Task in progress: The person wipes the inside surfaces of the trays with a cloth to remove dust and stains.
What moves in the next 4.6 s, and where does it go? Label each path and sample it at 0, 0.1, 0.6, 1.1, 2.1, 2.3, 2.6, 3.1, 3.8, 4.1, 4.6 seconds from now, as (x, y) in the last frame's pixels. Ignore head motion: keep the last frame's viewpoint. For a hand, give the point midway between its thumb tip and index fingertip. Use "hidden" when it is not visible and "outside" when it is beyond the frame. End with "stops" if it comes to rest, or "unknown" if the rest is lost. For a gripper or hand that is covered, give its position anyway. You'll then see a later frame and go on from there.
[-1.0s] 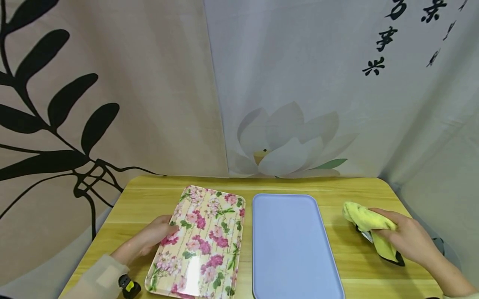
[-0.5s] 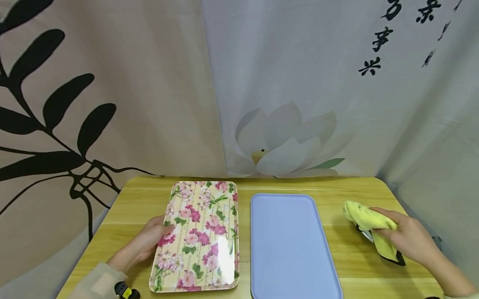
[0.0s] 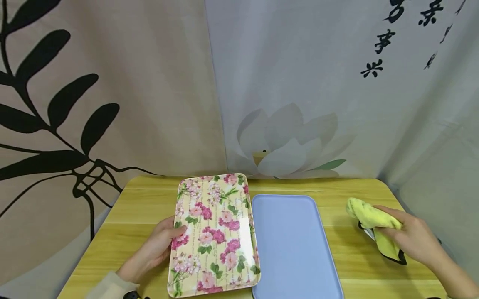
floral patterned tray: (214, 233) (215, 233) (234, 228) (254, 227) (274, 232) (278, 232) (277, 233) (279, 232) (280, 232) (279, 231) (275, 228)
yellow cleaning cloth: (376, 225) (376, 231) (372, 222) (358, 210) (306, 189) (301, 187) (298, 187) (279, 186) (252, 192) (256, 197) (282, 198)
left hand: (186, 220) (186, 221) (203, 217) (223, 214) (243, 218) (246, 218) (247, 219) (248, 218) (248, 220) (247, 219) (244, 216)
right hand: (369, 215) (369, 221) (367, 213) (351, 202) (303, 184) (298, 184) (294, 184) (274, 183) (247, 194) (253, 201) (280, 199)

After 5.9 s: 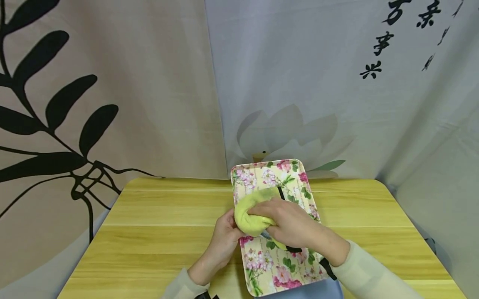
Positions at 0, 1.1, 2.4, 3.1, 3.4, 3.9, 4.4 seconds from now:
yellow cleaning cloth: (256, 213) (284, 220) (292, 232) (293, 237) (274, 243) (267, 249) (296, 245)
right hand: (253, 217) (279, 220) (288, 233) (286, 237) (270, 243) (269, 251) (295, 246)

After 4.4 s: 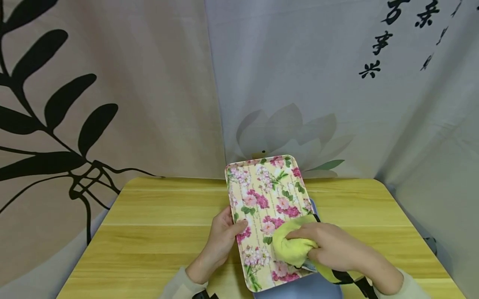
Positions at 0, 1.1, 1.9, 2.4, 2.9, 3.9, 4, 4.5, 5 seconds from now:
yellow cleaning cloth: (294, 243) (299, 260) (263, 265) (260, 241) (263, 224) (248, 194) (249, 188) (254, 184) (260, 205)
right hand: (293, 244) (297, 261) (263, 266) (258, 242) (260, 224) (246, 192) (247, 187) (252, 183) (259, 205)

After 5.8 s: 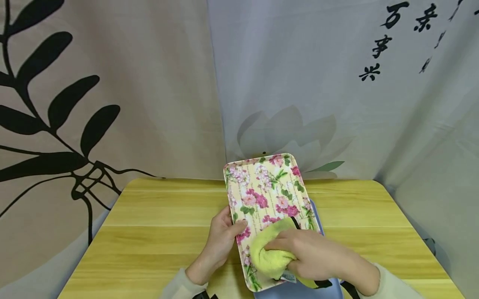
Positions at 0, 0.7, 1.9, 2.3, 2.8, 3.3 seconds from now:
yellow cleaning cloth: (272, 251) (273, 232) (283, 175) (289, 180) (295, 201) (300, 224)
right hand: (273, 254) (272, 231) (282, 171) (287, 177) (293, 200) (296, 222)

